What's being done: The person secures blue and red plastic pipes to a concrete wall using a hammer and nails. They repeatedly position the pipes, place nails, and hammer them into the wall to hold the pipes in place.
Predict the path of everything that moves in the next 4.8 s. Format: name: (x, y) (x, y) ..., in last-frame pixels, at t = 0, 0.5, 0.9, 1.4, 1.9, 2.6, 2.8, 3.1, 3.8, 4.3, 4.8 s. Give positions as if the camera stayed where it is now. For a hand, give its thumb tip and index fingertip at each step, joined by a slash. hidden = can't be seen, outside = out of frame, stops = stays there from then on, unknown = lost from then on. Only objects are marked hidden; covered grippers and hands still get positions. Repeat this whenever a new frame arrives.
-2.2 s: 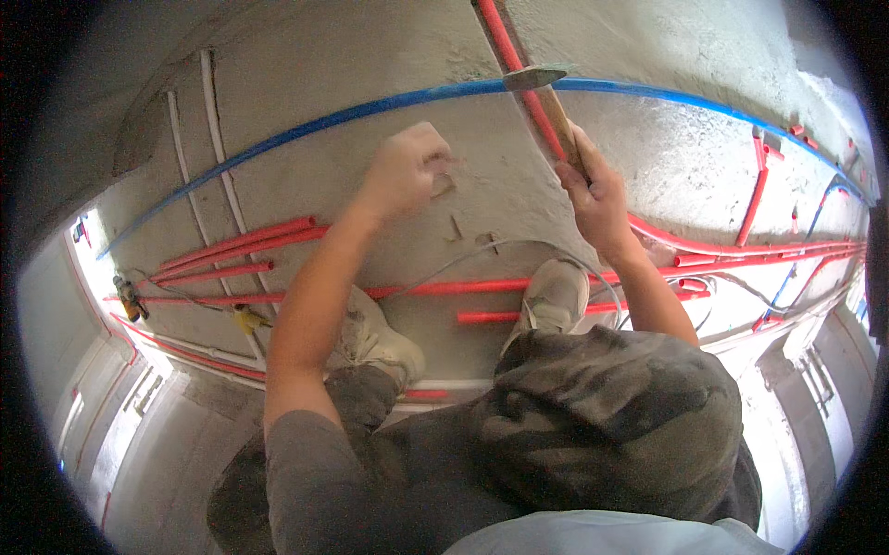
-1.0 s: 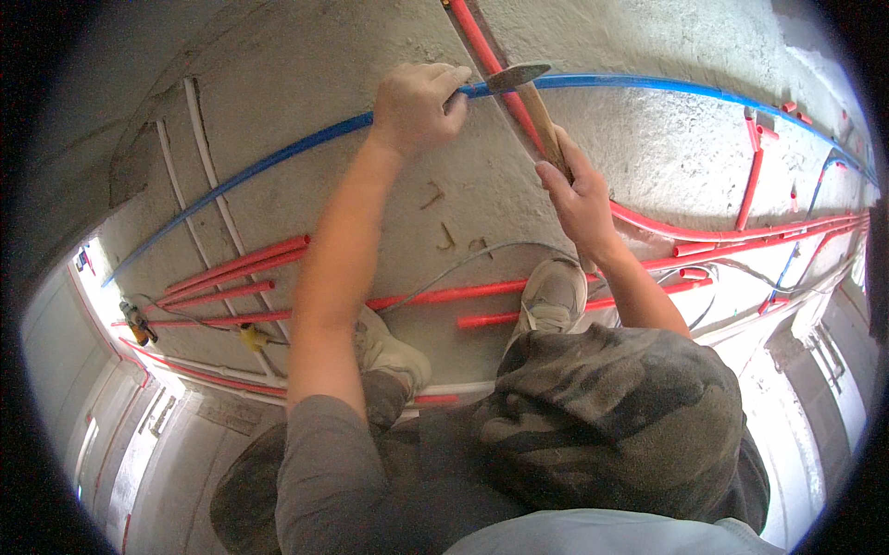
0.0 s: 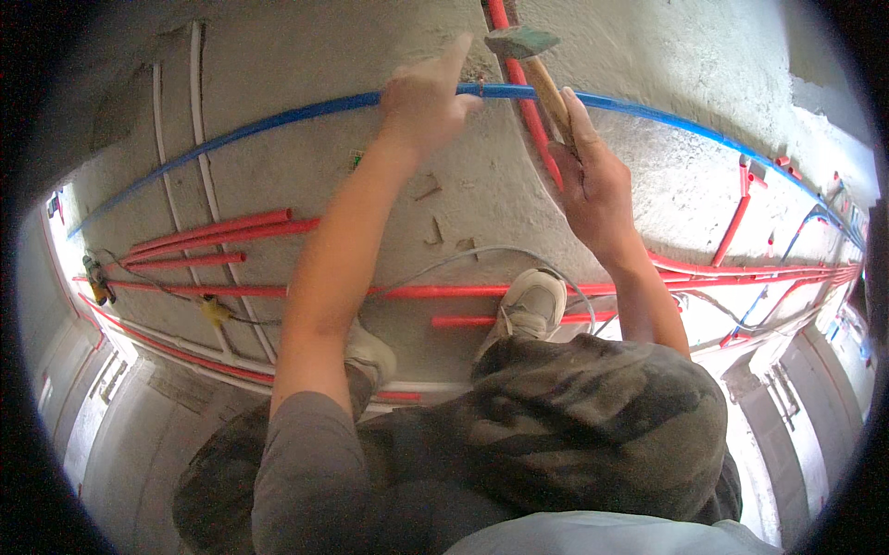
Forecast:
wooden-handled hammer: (550, 97) (538, 105) (515, 102) (527, 100) (459, 41) (243, 166) (237, 198) (240, 208) (247, 229) stops
long blue pipe: (424, 93) (406, 89) (404, 88) (295, 105) stops
metal pipe clip: (429, 187) (429, 187) (429, 187) (429, 187) (422, 187) (275, 197) (242, 202) (200, 209) (186, 208) hidden hidden
pack of green-tipped nails: (357, 160) (357, 160) (357, 160) (357, 160) (357, 160) (209, 217) (176, 236) (214, 196) (202, 196) (181, 191) (179, 194)
left hand: (468, 92)/(467, 43) (428, 96)/(433, 78) (428, 95)/(434, 78) (442, 143)/(439, 121) (402, 196)/(404, 181) (223, 253)/(234, 224) (160, 262)/(160, 240) (198, 209)/(196, 196) (186, 209)/(188, 196) (177, 202)/(180, 190) (204, 197)/(199, 187)
right hand: (556, 146)/(562, 94) (541, 145)/(555, 91) (531, 148)/(534, 96) (537, 141)/(546, 93) (489, 90)/(481, 45) (373, 154)/(358, 117) (327, 188)/(311, 156) (231, 218)/(230, 194) (206, 191)/(204, 188) (204, 173)/(209, 166) (196, 185)/(202, 179)

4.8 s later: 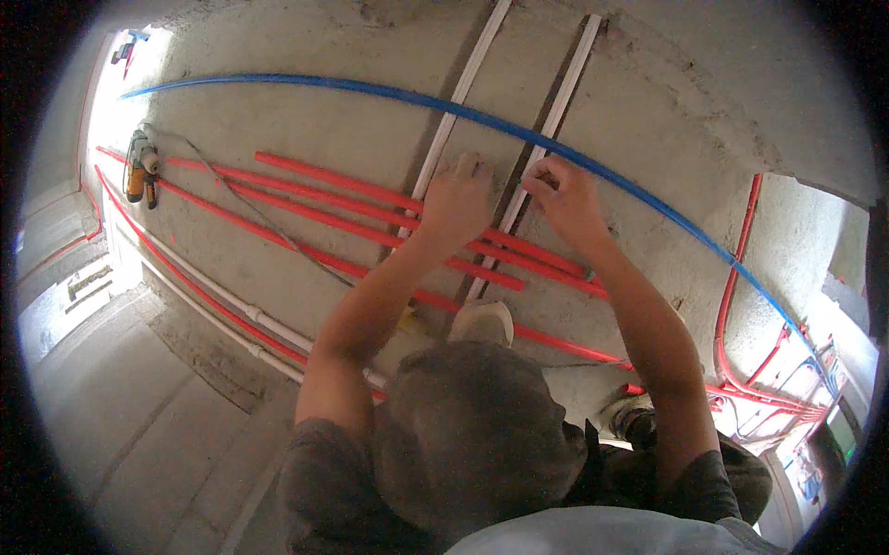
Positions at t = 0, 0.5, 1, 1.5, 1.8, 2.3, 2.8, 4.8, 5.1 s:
wooden-handled hammer: (635, 282) (628, 274) (622, 265) (522, 139) (462, 94) (448, 101) (445, 80) (629, 274) (604, 234)
metal pipe clip: hidden hidden (388, 83) (399, 94) (394, 94) (386, 94) (377, 95) (415, 111) (381, 102)
left hand: (487, 190)/(486, 175) (511, 184)/(511, 172) (395, 82)/(391, 78) (402, 95)/(400, 83) (404, 92)/(406, 78) (410, 83)/(395, 60) (387, 95)/(381, 82) (432, 104)/(431, 105) (396, 98)/(398, 100)
right hand: (527, 184)/(531, 181) (539, 195)/(539, 193) (630, 284)/(622, 261) (559, 207)/(562, 184) (514, 153)/(518, 126) (501, 151)/(503, 127) (506, 143)/(504, 107) (605, 269)/(615, 245) (596, 260)/(597, 240)

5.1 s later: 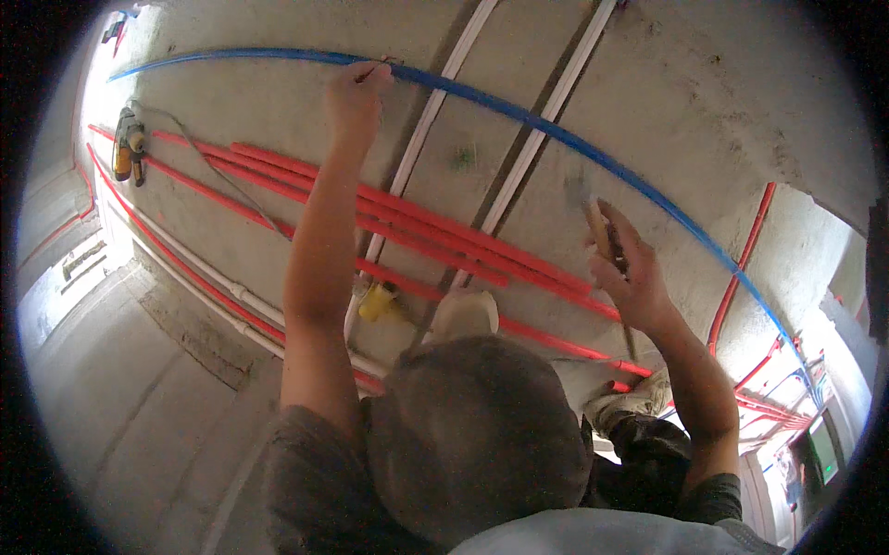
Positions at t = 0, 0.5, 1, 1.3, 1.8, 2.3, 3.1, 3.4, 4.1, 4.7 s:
wooden-handled hammer: (604, 243) (522, 109) (439, 79) (443, 82) (450, 75) (445, 85) (443, 87) (439, 89) (671, 306) (657, 309)
long blue pipe: (583, 148) (583, 148) (583, 148) (570, 139) (584, 147) (583, 149) (590, 149) (581, 144) (549, 118) (549, 118)
metal pipe clip: (365, 75) (371, 76) (381, 69) (394, 69) stops
left hand: (385, 70)/(387, 71) (390, 70)/(391, 73) (395, 67)/(389, 67) (346, 49)/(333, 53) (349, 49)/(332, 49) (341, 53)/(327, 56) (350, 56)/(336, 56) (347, 48)/(334, 48) (613, 277)/(622, 274) (642, 333)/(651, 331)
right hand: (593, 261)/(596, 238) (536, 178)/(543, 158) (474, 133)/(490, 119) (480, 134)/(495, 118) (476, 136)/(491, 118) (469, 140)/(483, 118) (476, 148)/(495, 136) (470, 141)/(489, 133) (678, 331)/(684, 332) (657, 345)/(665, 342)

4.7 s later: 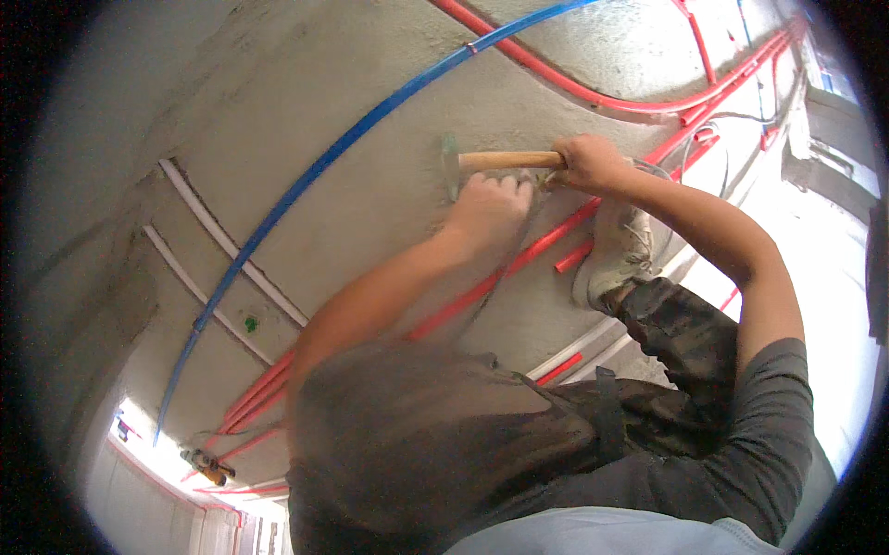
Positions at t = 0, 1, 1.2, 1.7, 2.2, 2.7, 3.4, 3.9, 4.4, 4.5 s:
wooden-handled hammer: (508, 160) (251, 261) (196, 277) (181, 328) (181, 403) (133, 439) (138, 471) (149, 458) (160, 459) (164, 461)
metal pipe clip: (535, 182) (320, 256) hidden hidden hidden hidden hidden hidden hidden (149, 453)
pack of green-tipped nails: (251, 323) (269, 324) (264, 304) hidden hidden hidden hidden hidden (165, 452) (165, 452)
pack of green-tipped nails: hidden (281, 355) hidden hidden hidden hidden hidden hidden (172, 466) (172, 468)
left hand: (511, 205)/(518, 190) (262, 330)/(264, 316) (252, 325)/(248, 319) (259, 325)/(260, 323) (375, 539)/(384, 538) outside outside (178, 486)/(183, 486) (166, 461)/(164, 457) (165, 461)/(162, 458)
right hand: (555, 179)/(561, 164) (329, 245)/(322, 223) (258, 265)/(252, 242) (202, 339)/(199, 325) (225, 510)/(237, 529) (141, 477)/(132, 466) (152, 487)/(149, 478) (161, 465)/(162, 459) (167, 465)/(164, 460) (171, 466)/(167, 461)

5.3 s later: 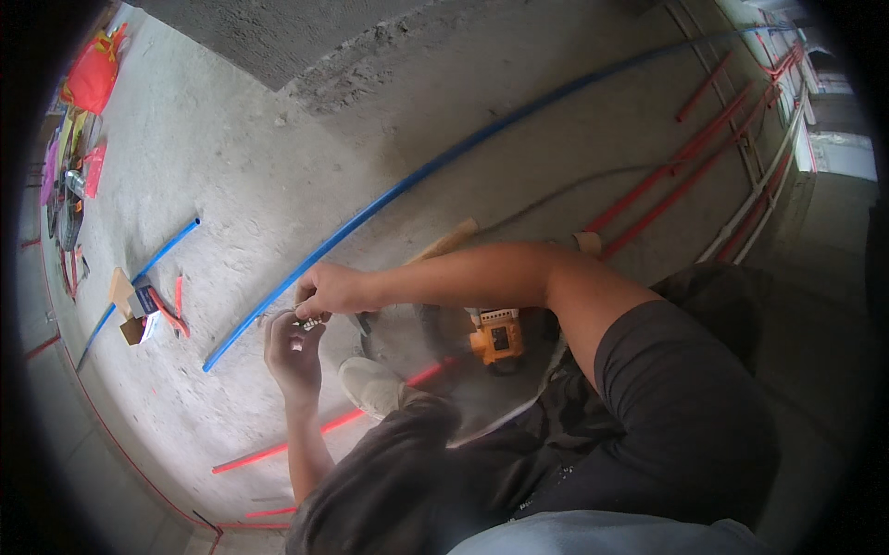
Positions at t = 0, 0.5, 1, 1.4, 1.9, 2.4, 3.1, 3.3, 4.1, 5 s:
wooden-handled hammer: (439, 247) (439, 247) (439, 247) (439, 247) (439, 247) (430, 237) (562, 134) (556, 134) (556, 137) (549, 138)
pack of green-tipped nails: (308, 323) (298, 317) (311, 300) (323, 286) (284, 316) (249, 347) stops
left hand: (315, 323)/(304, 322) (316, 330)/(315, 327) (309, 338)/(306, 325) (267, 342)/(256, 339) (284, 294)/(297, 285) (254, 109)/(258, 119) (472, 105)/(470, 102) (475, 110)/(471, 105) (469, 103)/(464, 92) (478, 111)/(484, 90)
right hand: (301, 317)/(304, 317) (311, 326)/(313, 317) (305, 319)/(307, 319) (305, 296)/(303, 298) (316, 290)/(320, 272) (502, 233)/(493, 219) (575, 175)/(577, 179) (569, 178)/(572, 185) (569, 179)/(570, 185) (568, 185)/(573, 190)

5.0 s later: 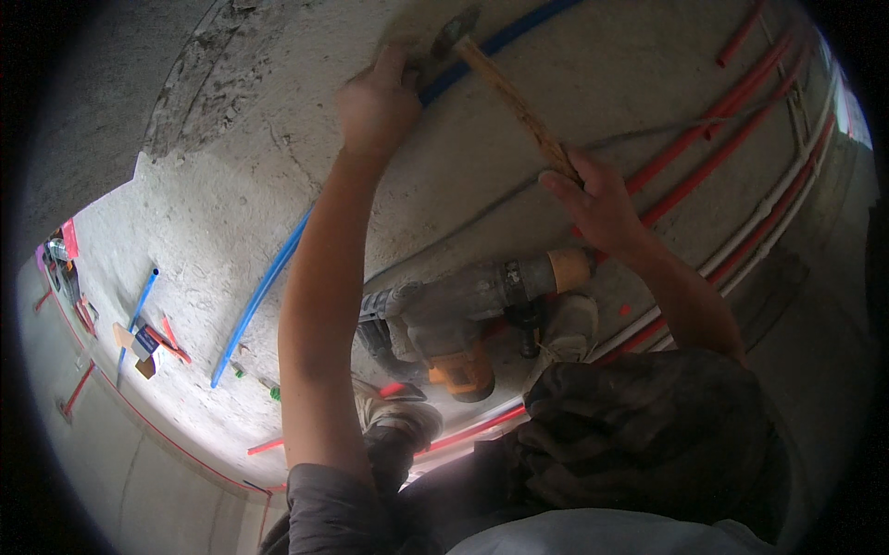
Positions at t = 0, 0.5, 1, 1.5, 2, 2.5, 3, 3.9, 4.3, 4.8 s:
wooden-handled hammer: (514, 105) (498, 104) (485, 109) (515, 61) (514, 67) (489, 102) (496, 51) (243, 332) (221, 353) (207, 373)
long blue pipe: (493, 46) (493, 46) (493, 46) (493, 46) (460, 69) (482, 42) (464, 75) stops
left hand: (403, 73)/(406, 41) (407, 75)/(404, 35) (388, 75)/(359, 40) (350, 113)/(336, 99) (395, 138)/(377, 124) (398, 131)/(383, 119) (256, 322)/(264, 313) (223, 355)/(221, 353) (217, 358)/(214, 358) (218, 361)/(215, 359)
right hand: (548, 176)/(558, 178) (542, 181)/(547, 168) (536, 174)/(540, 155) (553, 152)/(551, 131) (546, 149)/(548, 126) (540, 150)/(548, 130) (554, 128)/(555, 109) (280, 331)/(281, 313) (255, 358)/(257, 342) (233, 369)/(235, 356)

